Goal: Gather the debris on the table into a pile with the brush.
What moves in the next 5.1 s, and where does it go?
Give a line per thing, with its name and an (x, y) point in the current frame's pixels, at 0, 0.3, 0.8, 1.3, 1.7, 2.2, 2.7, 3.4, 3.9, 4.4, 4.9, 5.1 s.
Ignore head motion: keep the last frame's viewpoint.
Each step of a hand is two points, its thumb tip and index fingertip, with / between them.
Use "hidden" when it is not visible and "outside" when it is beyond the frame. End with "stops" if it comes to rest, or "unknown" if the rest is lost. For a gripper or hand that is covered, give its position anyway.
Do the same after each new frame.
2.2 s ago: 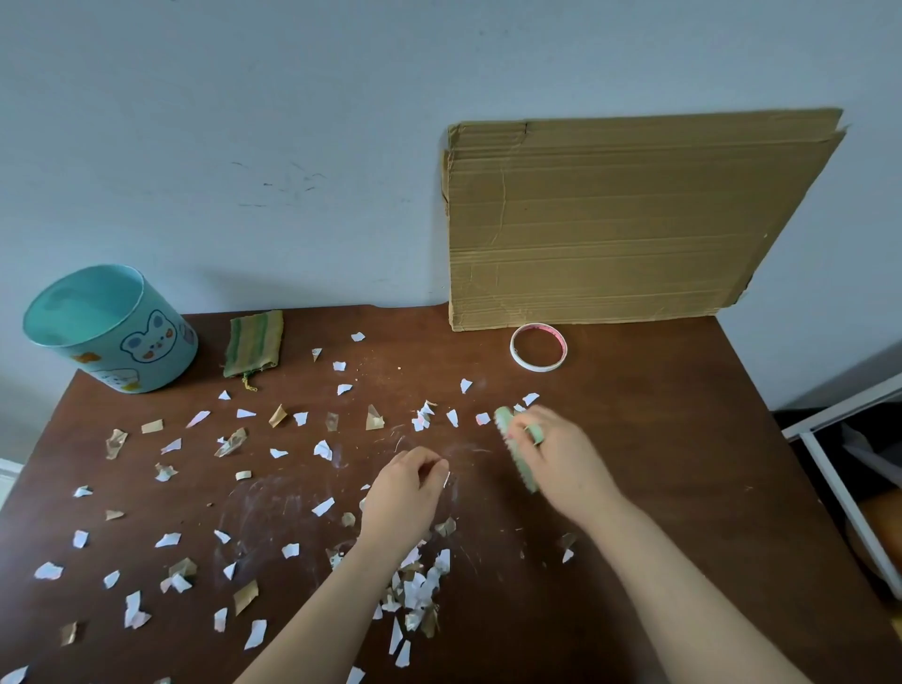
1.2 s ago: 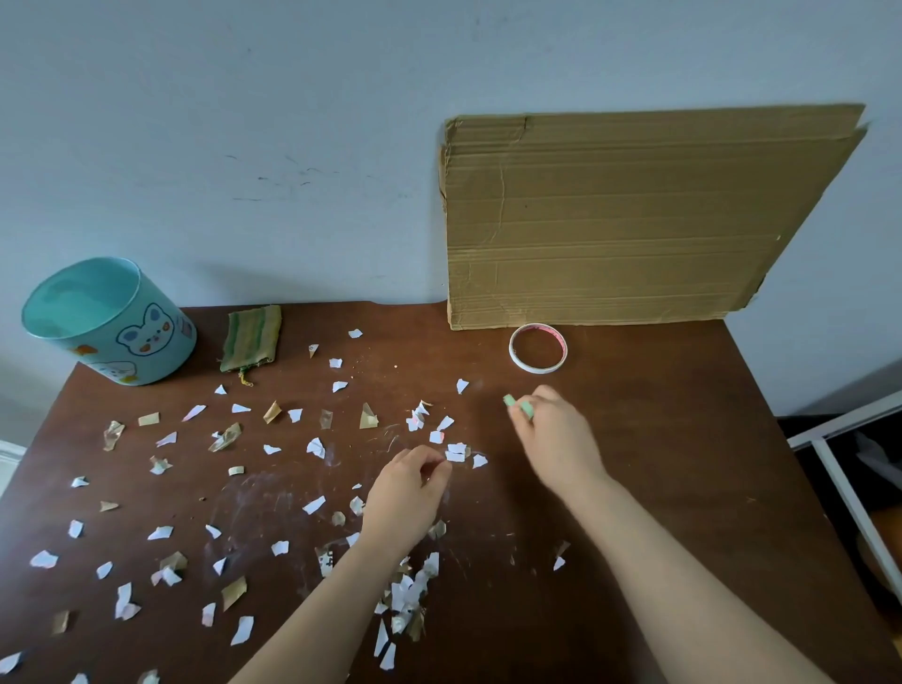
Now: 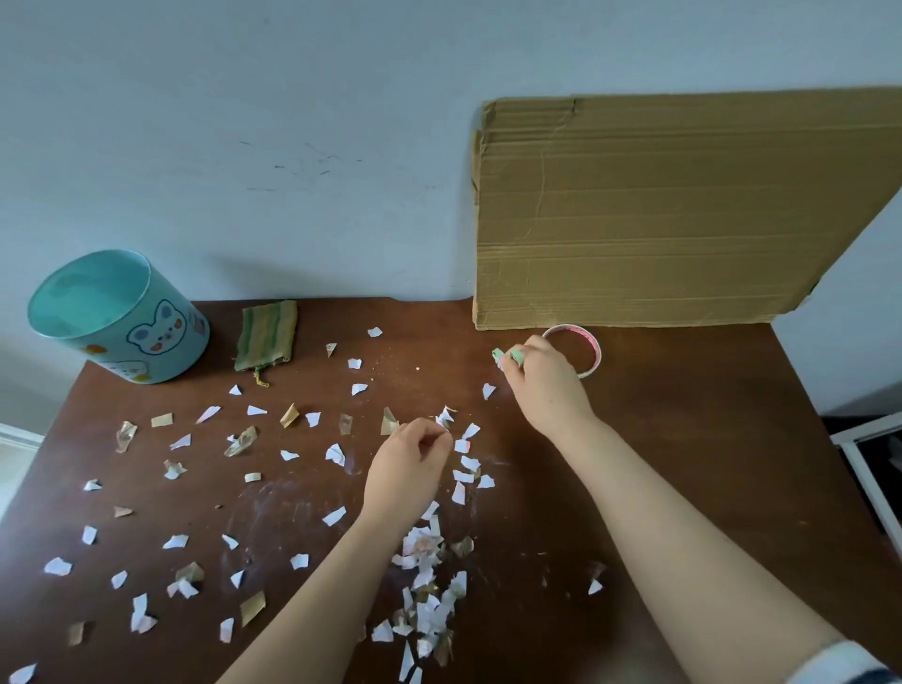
small green hand brush: (507, 357) (444, 416) (420, 420) (405, 356) (379, 393) (371, 381) (356, 331) (327, 355) (313, 297) (320, 387) (320, 411) (338, 398)
left hand: (446, 429)/(449, 439) (415, 437)/(420, 443) (394, 443)/(399, 451) (363, 437)/(366, 445) (357, 432)/(360, 438) (345, 403)/(350, 413) (334, 400)/(340, 407) (307, 395)/(319, 404) (302, 391)/(311, 400) (294, 385)/(303, 406) (288, 395)/(292, 424) (298, 404)/(305, 432)
right hand: (505, 348)/(509, 357) (440, 406)/(451, 424) (412, 422)/(418, 426) (405, 358)/(402, 352) (387, 401)/(377, 393) (372, 379)/(370, 377) (361, 329)/(360, 332) (332, 356)/(331, 359) (318, 299)/(317, 301) (324, 383)/(315, 395) (325, 411)/(322, 421) (347, 392)/(338, 402)

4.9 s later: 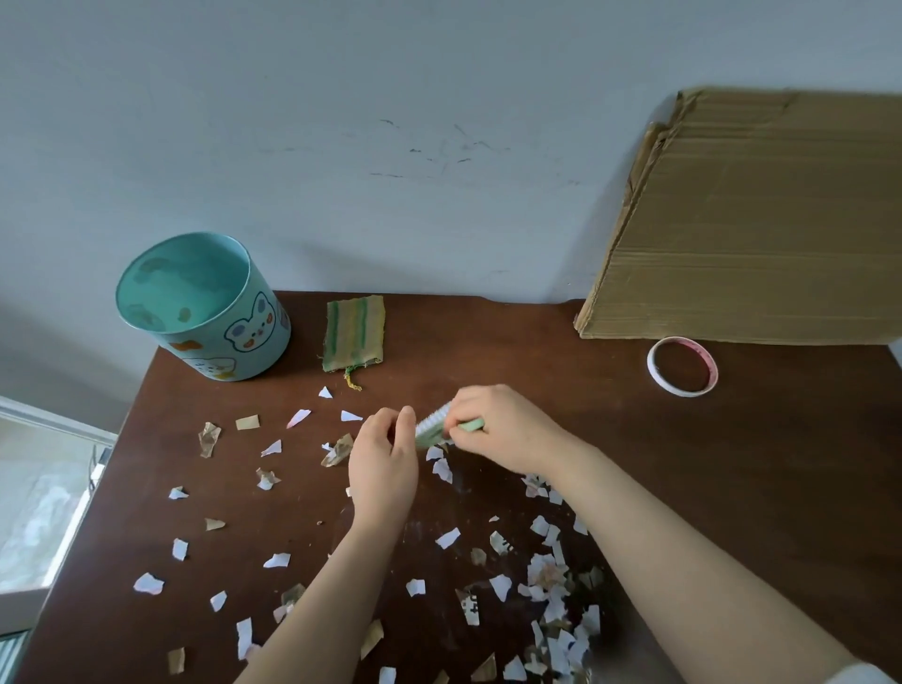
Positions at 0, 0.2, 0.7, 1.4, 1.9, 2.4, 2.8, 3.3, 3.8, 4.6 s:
small green hand brush: (443, 426) (471, 415) (470, 460) (496, 505) (495, 505) (465, 493) (564, 438) (583, 466) (553, 539) (636, 500)
bunch of white and brown paper scraps: (552, 585) (552, 585) (552, 585) (552, 585) (552, 585) (552, 585) (552, 585) (552, 585) (556, 610) (567, 632)
left hand: (404, 406)/(411, 439) (416, 417)/(423, 448) (428, 447)/(436, 470) (452, 474)/(459, 489) (457, 489)/(457, 490) (437, 495)/(441, 507) (459, 499)/(461, 513) (485, 502)/(483, 511) (507, 512)/(505, 520) (521, 527)/(520, 537)
right hand: (450, 428)/(443, 437) (482, 409)/(471, 419) (477, 458)/(480, 474) (498, 499)/(494, 513) (503, 507)/(504, 524) (476, 501)/(481, 513) (571, 437)/(562, 438) (591, 474)/(582, 480) (555, 540)/(548, 545) (635, 499)/(626, 494)

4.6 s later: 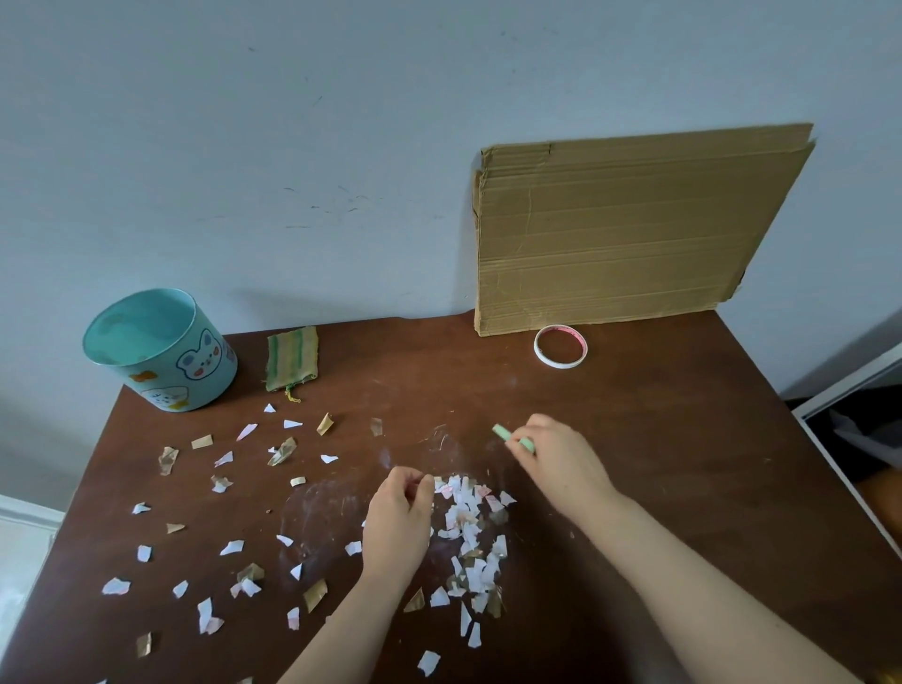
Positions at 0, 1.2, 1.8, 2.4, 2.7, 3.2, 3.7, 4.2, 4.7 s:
small green hand brush: (512, 437) (515, 471) (628, 502) (693, 489) (685, 489) (669, 491) (629, 510) (569, 524) (540, 503)
left hand: (427, 474)/(428, 482) (424, 503)/(425, 512) (528, 544)/(527, 547) (622, 517)/(607, 504) (611, 508)/(607, 510) (565, 483)/(572, 487) (529, 530)/(542, 539) (434, 523)/(439, 548) (431, 510)/(458, 521)
right hand: (506, 434)/(508, 436) (511, 467)/(508, 463) (645, 480)/(634, 494) (723, 479)/(708, 484) (716, 479)/(702, 483) (701, 480)/(685, 485) (659, 490)/(643, 499) (603, 503)/(583, 513) (521, 495)/(507, 516)

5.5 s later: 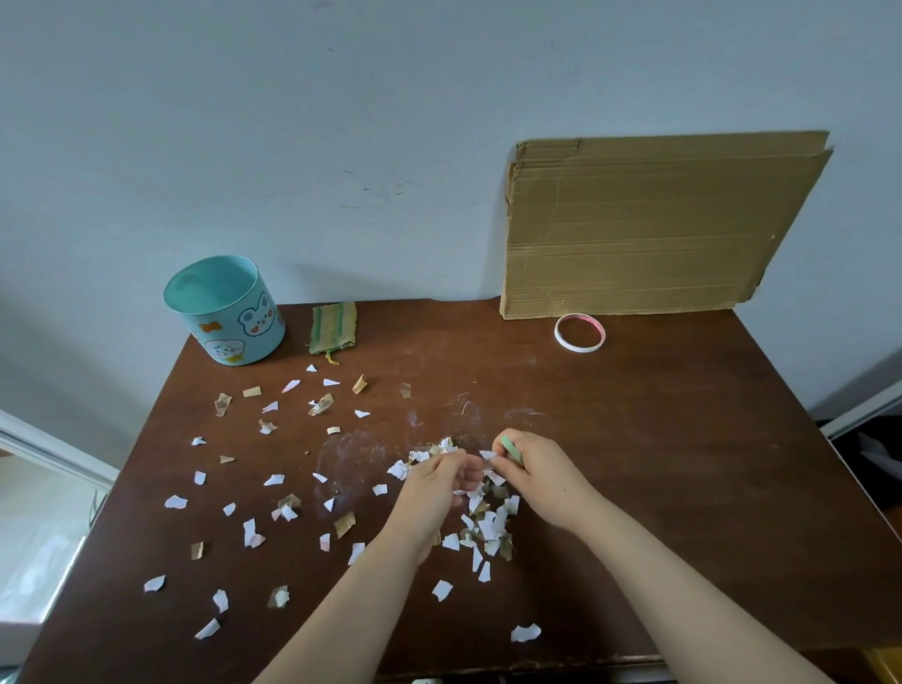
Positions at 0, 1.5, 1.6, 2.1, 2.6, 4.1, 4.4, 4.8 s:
small green hand brush: (510, 448) (522, 430) (531, 427) (568, 456) (475, 490) (485, 537) (515, 605) (518, 580)
bunch of white and brown paper scraps: (479, 505) (479, 505) (479, 505) (479, 505) (446, 484) (424, 489) stops
left hand: (461, 452)/(489, 463) (448, 455)/(454, 466) (441, 453)/(445, 475) (467, 472)/(464, 470) (431, 516)/(432, 532) (420, 569)/(419, 582) (432, 587)/(433, 601) (404, 596)/(409, 612)
right hand: (487, 451)/(499, 461) (493, 438)/(497, 441) (500, 426)/(503, 436) (561, 415)/(558, 423) (466, 472)/(469, 490) (484, 502)/(494, 538) (495, 572)/(507, 595) (508, 541)/(513, 565)

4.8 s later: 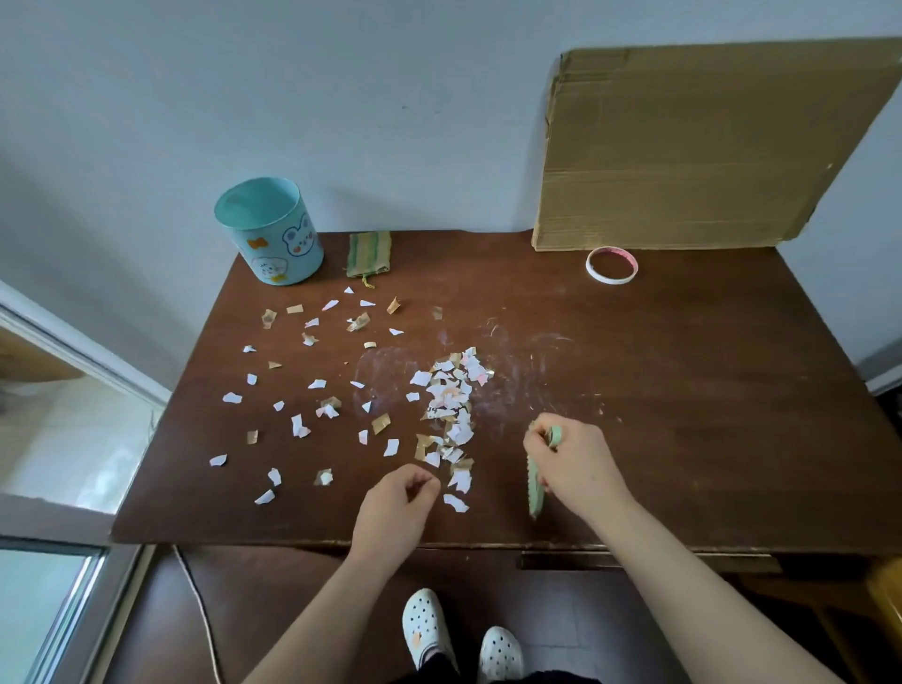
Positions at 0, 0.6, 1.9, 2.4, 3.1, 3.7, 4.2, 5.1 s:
small green hand brush: (538, 465) (462, 446) (503, 401) (455, 361) (445, 349) (455, 338) (433, 334) (448, 282)
bunch of white and brown paper scraps: (450, 405) (450, 405) (450, 405) (415, 409) (417, 397) (407, 394) (413, 398) (417, 417)
left hand: (435, 477)/(438, 489) (385, 437)/(384, 450) (376, 403)/(376, 414) (393, 383)/(392, 395) (408, 373)/(407, 384) (406, 367)/(406, 379) (401, 357)/(402, 369) (360, 362)/(362, 370)
right hand: (531, 432)/(534, 453) (454, 414)/(462, 438) (506, 367)/(503, 388) (443, 349)/(443, 377) (441, 338)/(446, 366) (451, 330)/(459, 355) (430, 325)/(442, 354) (446, 278)/(451, 287)

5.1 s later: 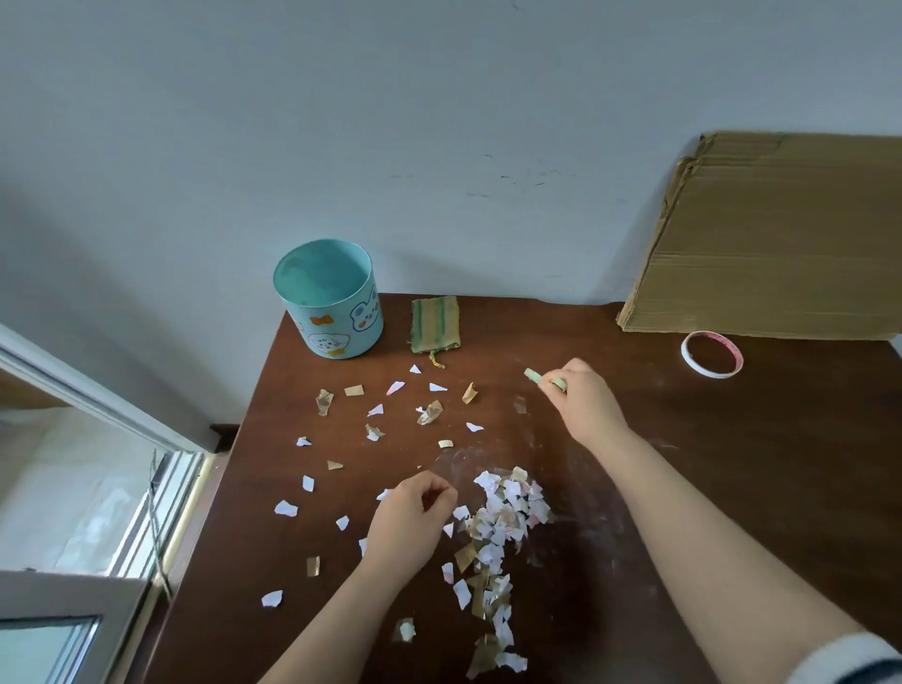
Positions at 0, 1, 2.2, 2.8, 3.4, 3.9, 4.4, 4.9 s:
small green hand brush: (544, 379) (578, 410) (577, 418) (579, 418) (586, 420) stops
left hand: (451, 486)/(455, 497) (516, 438)/(513, 419) (517, 393)/(515, 399) (515, 395)/(513, 391) (508, 386)/(508, 385) (517, 393)/(517, 392) (507, 387)/(509, 389) (519, 391)/(513, 376)
right hand: (545, 376)/(545, 383) (603, 399)/(587, 399) (608, 413)/(591, 410) (609, 411)/(592, 411) (619, 415)/(602, 413) stops

